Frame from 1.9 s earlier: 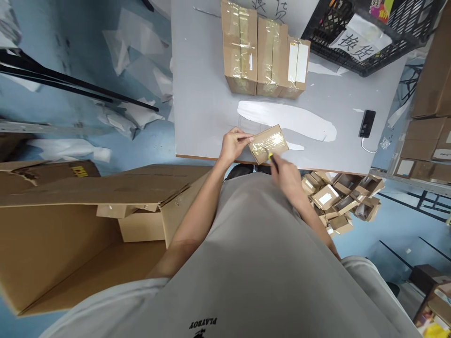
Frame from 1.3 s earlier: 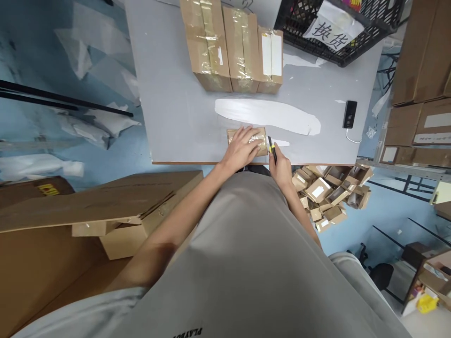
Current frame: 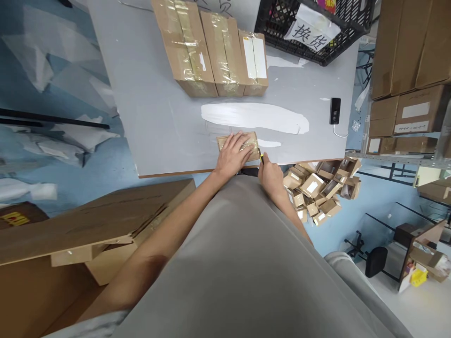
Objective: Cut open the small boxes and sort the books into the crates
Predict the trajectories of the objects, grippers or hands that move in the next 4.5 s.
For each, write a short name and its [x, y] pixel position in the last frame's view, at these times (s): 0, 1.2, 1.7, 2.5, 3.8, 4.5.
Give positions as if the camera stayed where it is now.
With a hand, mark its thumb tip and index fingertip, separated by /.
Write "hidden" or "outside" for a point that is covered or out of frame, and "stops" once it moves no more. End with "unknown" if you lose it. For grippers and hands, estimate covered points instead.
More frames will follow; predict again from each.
small taped cardboard box: [238, 147] [239, 147] [227, 148] [238, 148] [238, 150] [230, 152]
black and yellow utility knife: [261, 157] [261, 171] [262, 151] [266, 146] [257, 147] [280, 145]
left hand: [252, 152]/[255, 149] [250, 151]/[254, 147] [238, 151]/[241, 141] [220, 155]/[217, 144] [221, 158]/[222, 143] [209, 154]/[206, 145]
right hand: [263, 165]/[265, 154] [267, 176]/[264, 168] [260, 155]/[259, 147] [265, 148]/[262, 142] [243, 150]/[242, 151] [274, 146]/[278, 151]

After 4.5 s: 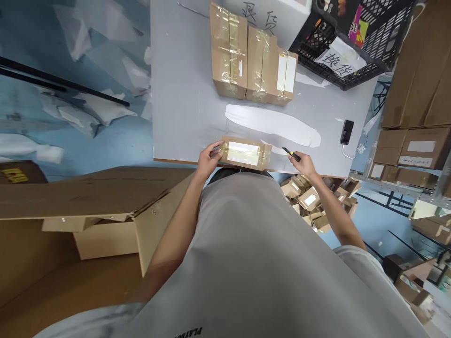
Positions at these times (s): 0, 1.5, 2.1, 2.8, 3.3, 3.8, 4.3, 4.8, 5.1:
small taped cardboard box: [245, 153] [263, 149] [262, 150] stops
black and yellow utility knife: [292, 155] [255, 159] [248, 163] [269, 165] [284, 158] [284, 160] [282, 157] [282, 166] [281, 174]
left hand: [226, 151]/[224, 142] [253, 142]/[250, 139] [246, 142]/[249, 140] [246, 142]/[248, 137] [251, 153]/[248, 138] [273, 161]/[279, 153] [271, 166]/[280, 151] stops
right hand: [287, 155]/[289, 160] [255, 163]/[256, 151] [251, 168]/[254, 162] [267, 168]/[268, 159] [279, 160]/[279, 156] [282, 164]/[280, 155] [281, 164]/[283, 155] [281, 171]/[281, 169] [280, 178]/[280, 174]

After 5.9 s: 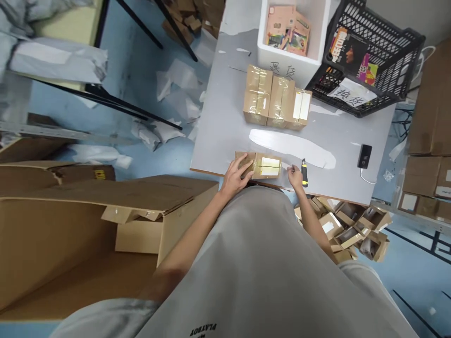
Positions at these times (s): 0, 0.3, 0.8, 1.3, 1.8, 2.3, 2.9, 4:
small taped cardboard box: [264, 166] [261, 165] [273, 166] [274, 165] [273, 162] [270, 164] stops
left hand: [253, 171]/[254, 162] [241, 164]/[243, 161] [258, 159]/[255, 166] [260, 160]/[257, 168] [261, 177]/[265, 169] [256, 175]/[253, 162] [261, 173]/[263, 162] [268, 171]/[269, 167]
right hand: [288, 167]/[288, 166] [279, 166]/[279, 167] [287, 166]/[289, 170] [286, 167]/[285, 171] [280, 168]/[289, 151] [280, 170]/[290, 151] [298, 176]/[304, 163] [283, 163]/[278, 162]

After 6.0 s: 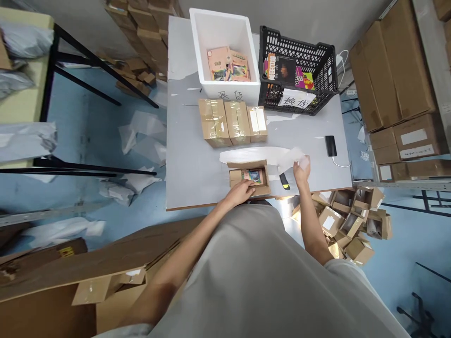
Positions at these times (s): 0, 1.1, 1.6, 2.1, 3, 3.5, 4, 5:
small pink picture book: [253, 177] [251, 177] [249, 177] [249, 170] [231, 169] [236, 162] [230, 160] [229, 167]
left hand: [253, 189]/[256, 186] [246, 184]/[248, 180] [258, 182]/[253, 180] unknown

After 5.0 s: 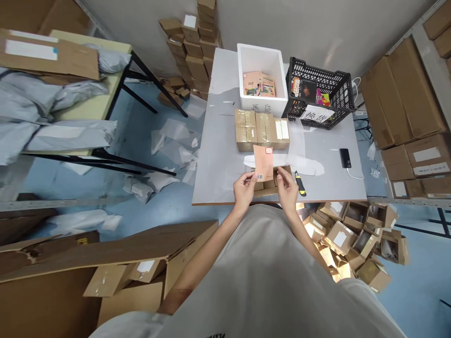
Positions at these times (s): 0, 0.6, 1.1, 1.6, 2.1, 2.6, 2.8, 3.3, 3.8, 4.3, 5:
small pink picture book: [264, 163] [284, 167] [282, 161] [288, 156] [283, 164] [290, 165] [292, 166] [288, 166] [277, 155] [282, 160] [286, 156]
left hand: [259, 173]/[258, 174] [276, 173]/[270, 168] [275, 169]/[272, 169] [284, 174]/[282, 166] [276, 171]/[272, 168] [286, 177]/[284, 175] [293, 179]/[294, 177] [281, 172]/[281, 172] [278, 169]/[275, 166] [272, 166]/[271, 167] [288, 173]/[287, 171]
right hand: [278, 174]/[275, 167] [291, 173]/[286, 171] [293, 166]/[288, 162] [289, 164]/[285, 166] [290, 166]/[287, 163] [287, 177]/[287, 171] [290, 176]/[290, 172] [296, 169]/[293, 170] [279, 167]/[279, 162] [289, 162]/[282, 165] [284, 167]/[281, 166]

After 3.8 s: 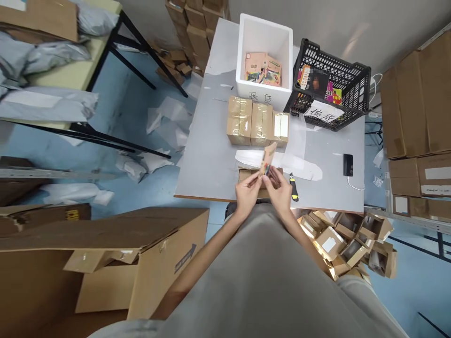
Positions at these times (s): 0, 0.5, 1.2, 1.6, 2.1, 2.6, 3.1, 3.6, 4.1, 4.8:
small pink picture book: [268, 160] [273, 166] [277, 162] [272, 172] [270, 181] [271, 176] [272, 176] [275, 168] [280, 170] [262, 173]
left hand: [265, 176]/[265, 171] [260, 172]/[260, 170] [277, 184]/[277, 179] [261, 173]/[259, 168] [257, 175]/[258, 177] [260, 178]/[256, 167] [263, 176]/[260, 176] [278, 186]/[282, 176] [282, 189]/[289, 178] [261, 165]/[272, 169]
right hand: [267, 175]/[270, 167] [279, 171]/[273, 170] [272, 176]/[271, 172] [280, 176]/[275, 176] [283, 181]/[280, 181] [284, 179]/[279, 170] [284, 178]/[281, 182] [276, 172]/[274, 166] unknown

